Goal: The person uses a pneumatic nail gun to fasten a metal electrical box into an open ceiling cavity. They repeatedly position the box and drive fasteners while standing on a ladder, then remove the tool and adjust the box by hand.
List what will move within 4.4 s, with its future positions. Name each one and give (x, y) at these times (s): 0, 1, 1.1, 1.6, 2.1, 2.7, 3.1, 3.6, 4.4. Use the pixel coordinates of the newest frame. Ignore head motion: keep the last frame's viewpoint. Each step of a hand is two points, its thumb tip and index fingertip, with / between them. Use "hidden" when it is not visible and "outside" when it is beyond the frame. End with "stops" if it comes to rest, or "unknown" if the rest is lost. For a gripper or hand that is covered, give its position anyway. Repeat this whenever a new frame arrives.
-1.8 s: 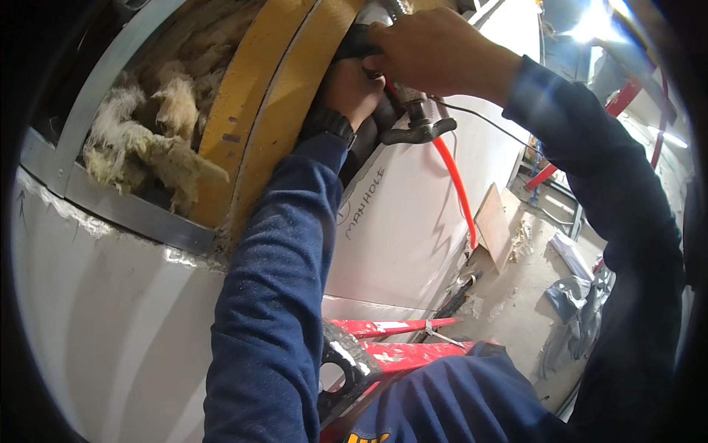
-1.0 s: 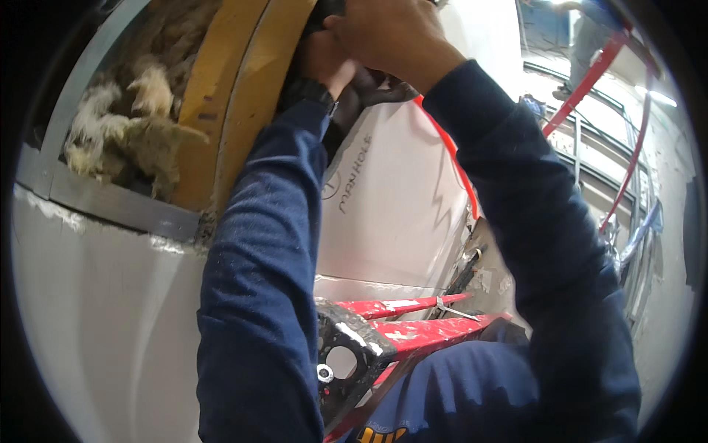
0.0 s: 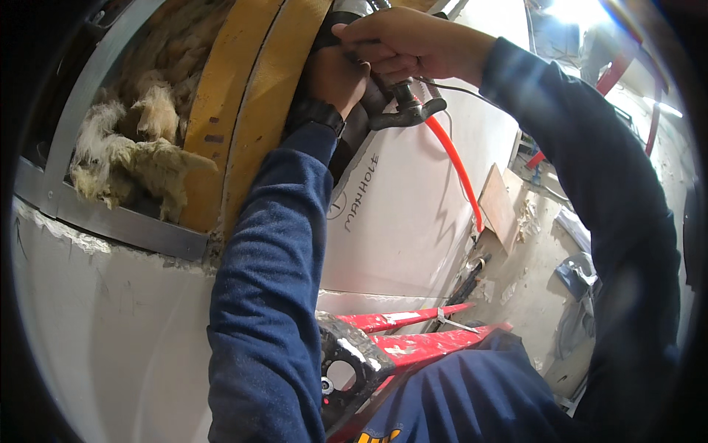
metal clamping tool with black handles: (398, 86) (393, 76) (393, 74) (402, 88) (400, 87) (405, 88) (407, 100) (407, 88) (409, 72)
left hand: (366, 63)/(360, 59) (360, 62)/(354, 59) (362, 62)/(356, 59) (368, 60)/(361, 55) (369, 62)/(361, 58) (370, 63)/(362, 61) (371, 59)/(363, 58) (377, 46)/(365, 51) (377, 51)/(367, 53)
right hand: (340, 34)/(370, 48) (373, 45)/(361, 32) (380, 47)/(382, 37) (342, 55)/(386, 61) (340, 40)/(378, 54) (359, 47)/(386, 39) (360, 47)/(393, 40) (379, 41)/(405, 51) (363, 38)/(389, 66)

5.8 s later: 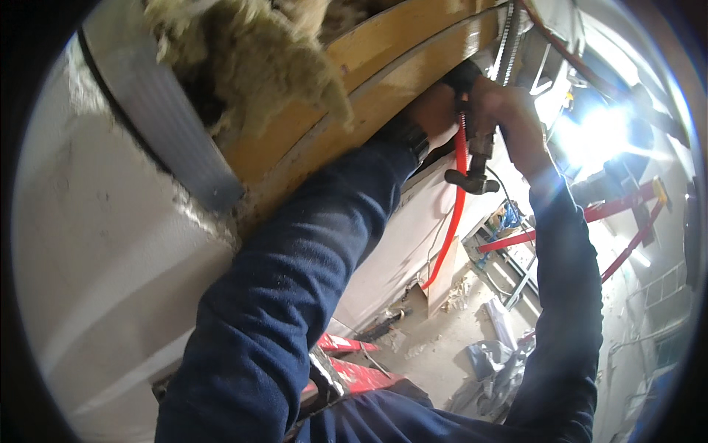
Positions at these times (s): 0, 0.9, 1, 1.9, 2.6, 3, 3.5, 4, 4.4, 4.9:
left hand: (465, 103)/(466, 101) (469, 98)/(457, 96) (467, 101)/(456, 97) (456, 106)/(459, 99) (460, 111)/(463, 102) (460, 112)/(463, 103) (457, 110)/(459, 102) (457, 112)/(452, 108) stops
right hand: (482, 102)/(468, 105) (486, 102)/(483, 91) (483, 100)/(478, 81) (481, 96)/(478, 116) (468, 134)/(486, 105) (465, 158)/(479, 124) (468, 153)/(473, 123) (480, 130)/(493, 110) (466, 106)/(484, 98) (473, 110)/(475, 99)

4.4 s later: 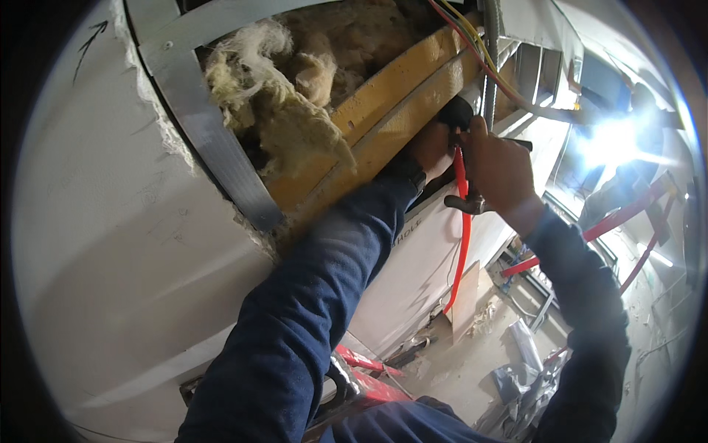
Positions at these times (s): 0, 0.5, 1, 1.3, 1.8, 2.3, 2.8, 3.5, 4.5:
metal clamping tool with black handles: (468, 164) (475, 168) (467, 170) (469, 178) (466, 177) (468, 178) (468, 176) (468, 159) (466, 170)
left hand: (464, 136)/(453, 140) (452, 140)/(454, 139) (449, 143)/(443, 137) (448, 143)/(441, 139) (443, 142)/(438, 138) (448, 141)/(440, 136) (445, 143)/(441, 136) (446, 142)/(441, 138) (451, 140)/(444, 141)
right hand: (459, 137)/(475, 128) (465, 140)/(468, 130) (463, 135)/(464, 124) (452, 136)/(467, 129) (465, 129)/(505, 102) (461, 138)/(478, 106) (465, 136)/(469, 121) (493, 124)/(479, 112) (474, 148)/(475, 120)

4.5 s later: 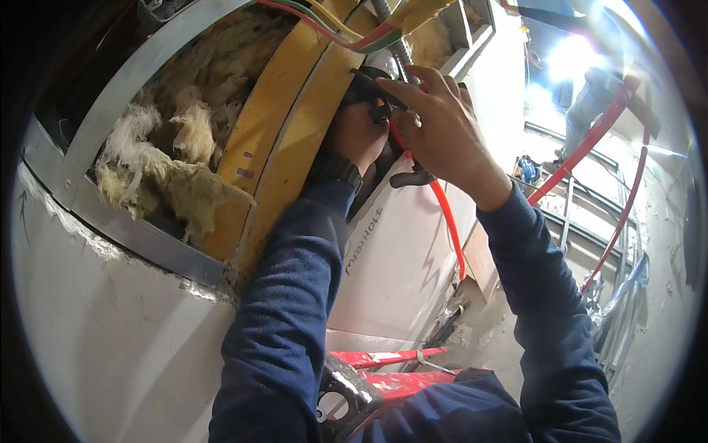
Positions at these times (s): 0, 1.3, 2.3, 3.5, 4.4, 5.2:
metal clamping tool with black handles: (409, 138) (407, 119) (408, 117) (411, 117) (410, 122) (401, 116)
left hand: (386, 113)/(380, 116) (384, 122)/(377, 117) (369, 124)/(371, 110) (370, 123)/(364, 104) (370, 127)/(364, 106) (371, 122)/(359, 103)
right hand: (402, 114)/(389, 84) (417, 138)/(441, 112) (429, 91)/(402, 109) (428, 94)/(404, 104) (410, 86)/(392, 104) (407, 83)/(385, 101)

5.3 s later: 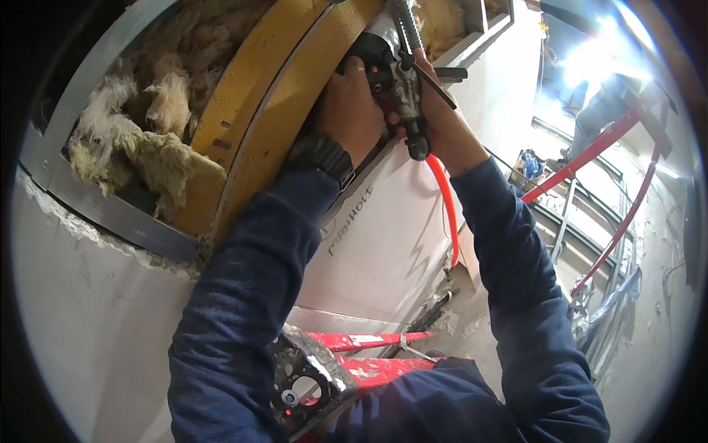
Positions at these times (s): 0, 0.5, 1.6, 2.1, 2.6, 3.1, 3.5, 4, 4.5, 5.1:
left hand: (372, 95)/(360, 75) (372, 94)/(360, 72) (361, 83)/(354, 69) (347, 68)/(360, 76) (354, 67)/(370, 75) (354, 69)/(371, 71) stops

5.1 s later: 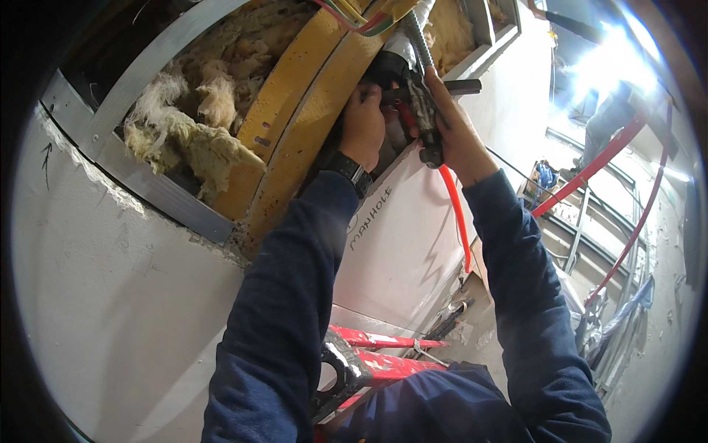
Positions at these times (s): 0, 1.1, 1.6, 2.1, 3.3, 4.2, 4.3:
left hand: (375, 87)/(380, 87) (392, 95)/(386, 95) (394, 89)/(386, 83) (402, 81)/(389, 74) (368, 79)/(362, 85) (371, 86)/(383, 94) (372, 87)/(380, 93)
right hand: (432, 74)/(407, 95) (412, 58)/(403, 94) (413, 60)/(405, 95) (423, 66)/(414, 101) (433, 77)/(411, 89) stops

